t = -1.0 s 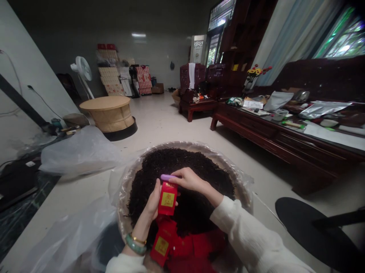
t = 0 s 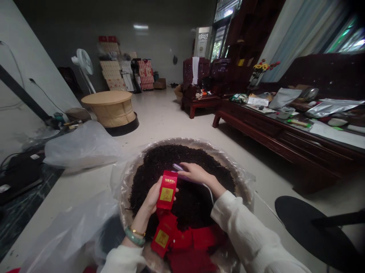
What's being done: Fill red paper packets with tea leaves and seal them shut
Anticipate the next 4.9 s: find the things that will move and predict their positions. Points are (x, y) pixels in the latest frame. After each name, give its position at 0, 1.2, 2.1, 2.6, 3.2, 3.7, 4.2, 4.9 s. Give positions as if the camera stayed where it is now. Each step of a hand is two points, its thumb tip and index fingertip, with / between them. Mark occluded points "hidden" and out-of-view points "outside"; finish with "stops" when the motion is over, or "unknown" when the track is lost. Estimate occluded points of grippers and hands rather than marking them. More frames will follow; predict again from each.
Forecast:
purple heat sealer: (181, 168) (190, 198) (190, 198) (190, 198) (190, 198) (190, 198) (185, 196) (187, 172)
red paper packet with gold label: (163, 236) (162, 225) (169, 207) (173, 212) (178, 207) (174, 199) (156, 197) (151, 195)
left hand: (163, 175)/(175, 184) (153, 206)/(152, 194) (169, 193)/(169, 192) (170, 194)/(174, 195) (170, 195)/(172, 200) (166, 198)/(170, 185) (158, 195)/(153, 183) (155, 194)/(147, 184)
right hand: (177, 170)/(178, 165) (165, 199)/(164, 199) (175, 188)/(170, 177) (175, 194)/(179, 198) (172, 210)/(180, 214) (169, 188)/(166, 200) (177, 184)/(172, 179) (185, 171)/(185, 160)

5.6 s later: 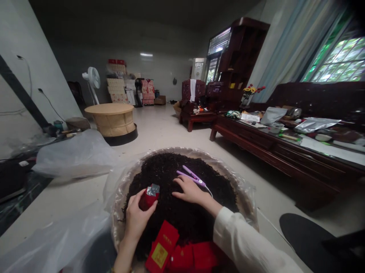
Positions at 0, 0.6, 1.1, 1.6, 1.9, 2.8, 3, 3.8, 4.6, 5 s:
red paper packet with gold label: (149, 198) (149, 198) (158, 192) (165, 186) (164, 185) (164, 187) (164, 187) (167, 189) (161, 188) (165, 188)
handful of dark tea leaves: hidden hidden (185, 178) (175, 172) (173, 176) hidden hidden hidden hidden hidden
left hand: (154, 200)/(146, 189) (154, 199)/(147, 189) (160, 196)/(155, 184) (166, 192)/(160, 179) (166, 190)/(160, 179) (166, 190)/(161, 180) (166, 189)/(161, 181) (169, 189)/(164, 181) (164, 191)/(158, 181) (166, 191)/(161, 180)
right hand: (172, 195)/(172, 184) (179, 200)/(179, 194) (186, 167)/(182, 170) (185, 155)/(173, 159) (173, 167)/(166, 165) (168, 180)/(162, 177) (166, 182)/(164, 175) (165, 180)/(167, 183) (174, 196)/(176, 193) (188, 168)/(182, 172)

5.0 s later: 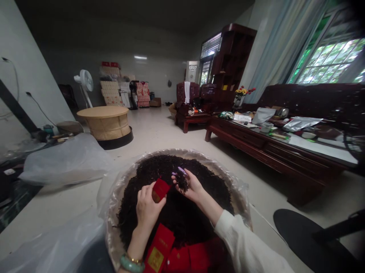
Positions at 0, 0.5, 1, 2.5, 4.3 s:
handful of dark tea leaves: (181, 180) (175, 173) (171, 171) hidden hidden
left hand: (161, 194)/(156, 182) (166, 191)/(163, 175) (163, 185)/(165, 181) (167, 198)/(165, 188) (161, 194)/(159, 185)
right hand: (183, 169)/(177, 174) (175, 161)/(171, 164) (171, 160)/(168, 163) (166, 178)/(168, 183) (174, 209)/(164, 195)

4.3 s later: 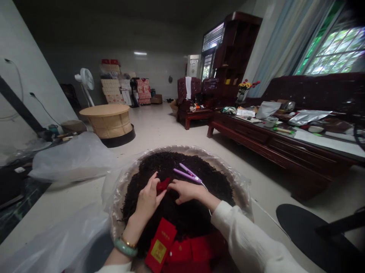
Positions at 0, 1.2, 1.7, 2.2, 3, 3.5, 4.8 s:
red paper packet with gold label: (163, 186) (164, 184) (164, 182) (163, 189) (166, 196) (166, 198) (161, 196)
left hand: (163, 189)/(160, 182) (164, 189)/(163, 177) (165, 188)/(162, 174) (168, 196)/(165, 187) (166, 186)/(167, 185) (166, 188)/(166, 188) (167, 200)/(165, 192)
right hand: (176, 205)/(165, 191) (167, 176)/(159, 172) (163, 182)/(162, 181) (168, 175)/(167, 178) (169, 198)/(171, 191) (172, 202)/(172, 193) (177, 191)/(176, 185)

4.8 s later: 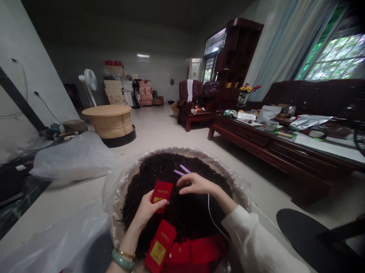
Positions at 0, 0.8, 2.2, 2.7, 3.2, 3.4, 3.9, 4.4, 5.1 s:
purple heat sealer: (184, 172) (184, 172) (182, 168) (172, 194) (171, 192) (172, 189) (175, 193) stops
red paper packet with gold label: (161, 196) (169, 202) (167, 205) (168, 209) (169, 213) (169, 212) (170, 213) (170, 217) (171, 217)
left hand: (168, 201)/(165, 193) (176, 206)/(173, 199) (173, 201)/(170, 199) (175, 206)/(172, 200) (175, 206)/(173, 203) (169, 201)/(173, 202) (168, 202)/(173, 201) (169, 202)/(175, 208) (168, 199)/(169, 192)
right hand: (177, 192)/(176, 186) (164, 187)/(166, 182) (182, 176)/(180, 167) (174, 201)/(170, 192) (175, 197)/(173, 195) (175, 194)/(174, 194) (178, 202)/(174, 188) (175, 198)/(173, 196) (175, 199)/(174, 200)

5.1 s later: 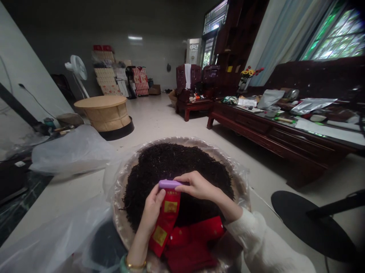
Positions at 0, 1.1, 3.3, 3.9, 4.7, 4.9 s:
purple heat sealer: (172, 184) (172, 186) (192, 179) stops
red paper packet with gold label: (160, 236) (160, 236) (159, 234) (170, 209) (166, 202) (165, 209)
right hand: (173, 189)/(173, 189) (172, 190)/(173, 193) (173, 218)/(169, 214) (176, 192)/(169, 186) (172, 194)/(175, 199) (173, 198)/(176, 205)

